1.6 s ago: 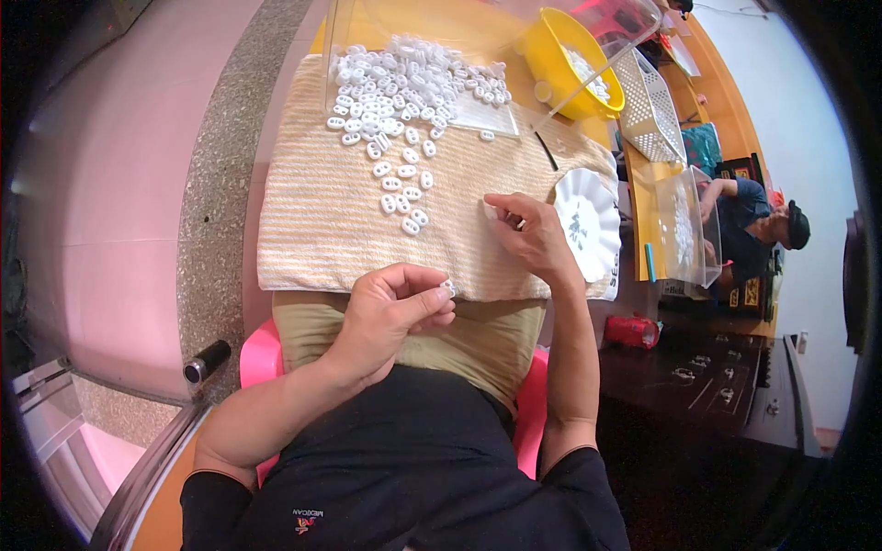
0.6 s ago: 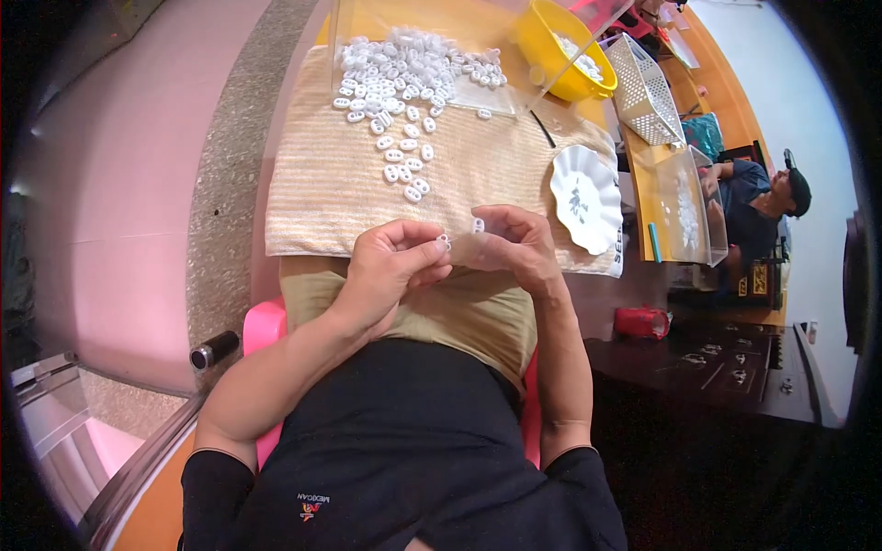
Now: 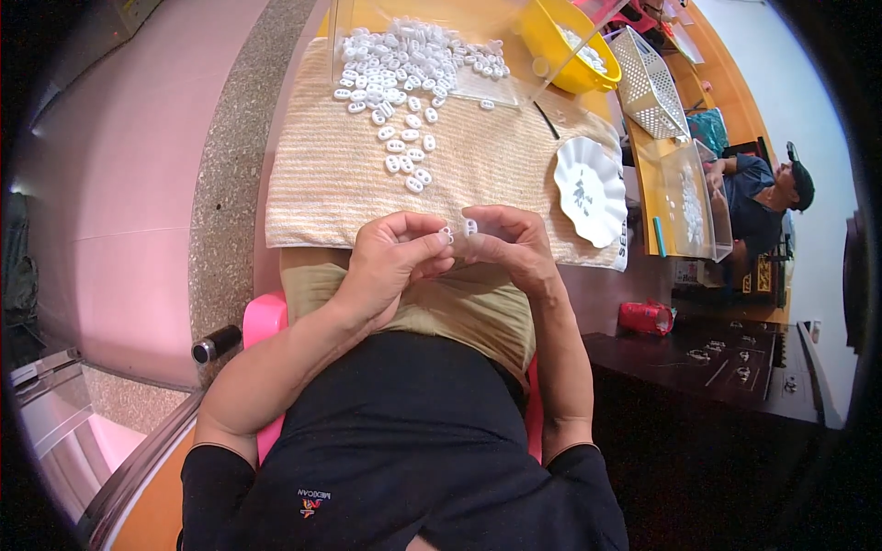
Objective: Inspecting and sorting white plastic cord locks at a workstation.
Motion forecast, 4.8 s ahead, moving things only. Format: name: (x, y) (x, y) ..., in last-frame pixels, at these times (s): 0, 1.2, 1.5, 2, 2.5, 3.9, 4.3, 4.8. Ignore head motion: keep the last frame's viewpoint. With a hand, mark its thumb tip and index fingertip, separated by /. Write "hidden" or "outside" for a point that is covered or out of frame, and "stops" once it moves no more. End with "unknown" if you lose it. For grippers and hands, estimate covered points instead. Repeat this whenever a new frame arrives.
right hand: (472, 241)/(464, 216) (471, 238)/(462, 215) (472, 237)/(461, 217) (484, 217)/(481, 207) (487, 225)/(480, 209) (471, 244)/(463, 220) stops

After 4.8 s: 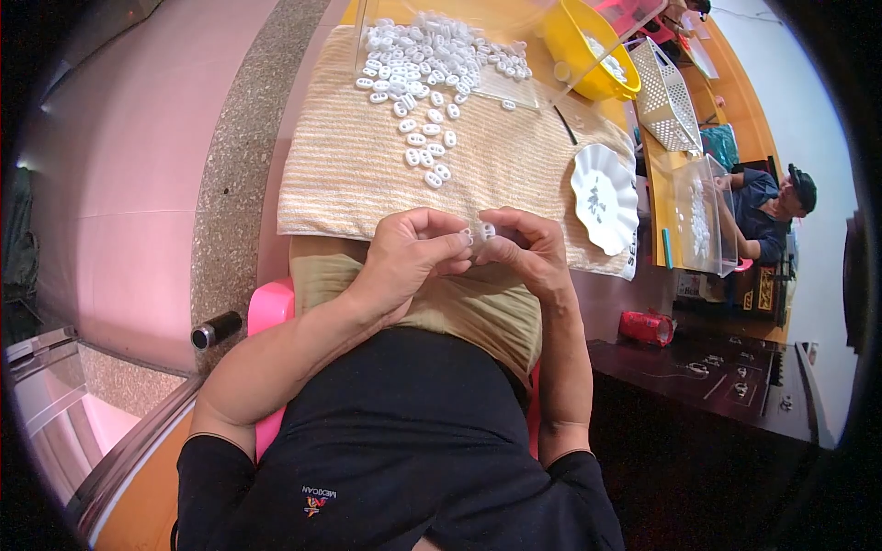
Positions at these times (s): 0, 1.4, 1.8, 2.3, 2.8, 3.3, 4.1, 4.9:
left hand: (465, 236)/(465, 229) (465, 239)/(470, 232) (461, 237)/(467, 232) (459, 239)/(467, 234) (461, 244)/(466, 238) (469, 237)/(462, 239) (476, 246)/(471, 247) (476, 251)/(477, 249)
right hand: (488, 244)/(481, 219) (481, 248)/(469, 227) (479, 249)/(469, 229) (478, 253)/(468, 234) (478, 256)/(467, 235) (483, 253)/(473, 230) (486, 260)/(479, 245) (647, 78)/(647, 72)

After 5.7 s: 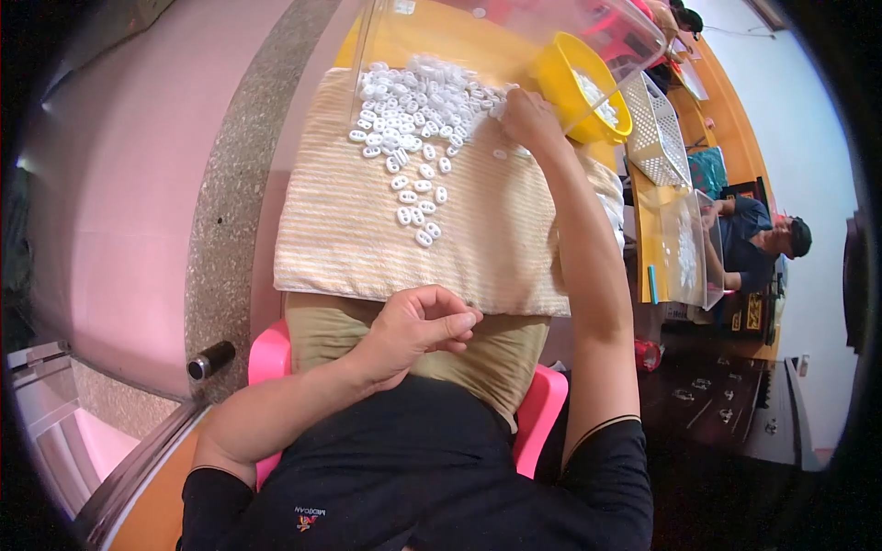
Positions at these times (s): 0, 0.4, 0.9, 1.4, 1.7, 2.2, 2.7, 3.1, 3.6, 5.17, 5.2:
white plastic cord lock insert: hidden hidden hidden hidden hidden hidden (497, 185) (467, 291) (465, 300) stops
left hand: (469, 320)/(470, 317) (474, 323)/(475, 319) (472, 321)/(473, 318) (473, 321)/(474, 317) (472, 320)/(474, 316) (470, 319)/(472, 316) (447, 285)/(449, 279) (455, 290)/(462, 290) (455, 292)/(461, 299) (460, 305)/(463, 296) (460, 303)/(463, 295)
right hand: (508, 109)/(511, 107) (506, 108)/(506, 100) (505, 120)/(506, 116) (503, 124)/(508, 116) (501, 126)/(507, 123) (498, 125)/(500, 118) (492, 184)/(485, 173) (468, 295)/(471, 286) (502, 292)/(505, 278) (480, 304)/(480, 296) (481, 303)/(482, 295)

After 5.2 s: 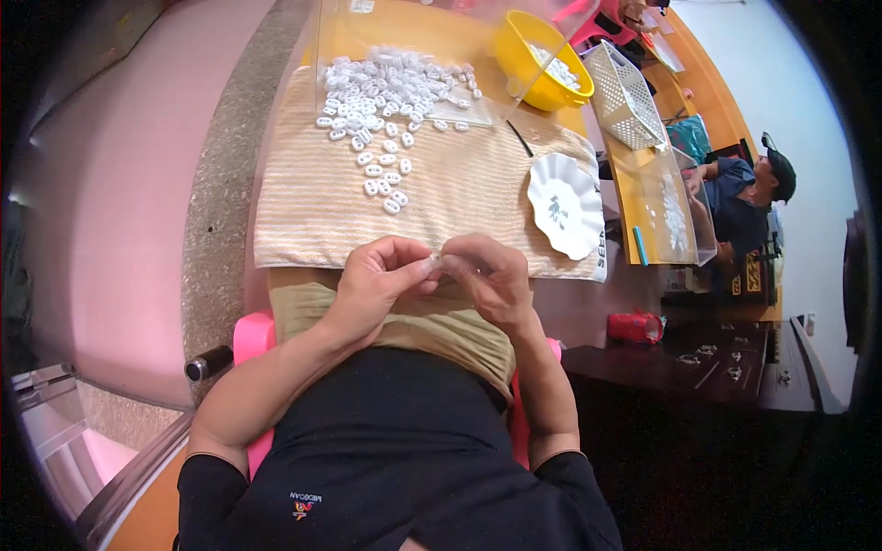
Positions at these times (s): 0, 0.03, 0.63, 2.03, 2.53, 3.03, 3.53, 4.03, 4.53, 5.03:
right hand: (449, 263)/(447, 255) (449, 262)/(448, 252) (443, 264)/(442, 254) (443, 261)/(438, 259) (446, 261)/(440, 258) (444, 263)/(439, 263) (444, 265)/(438, 267) (441, 266)/(435, 272) (451, 260)/(439, 255) (445, 265)/(437, 266)

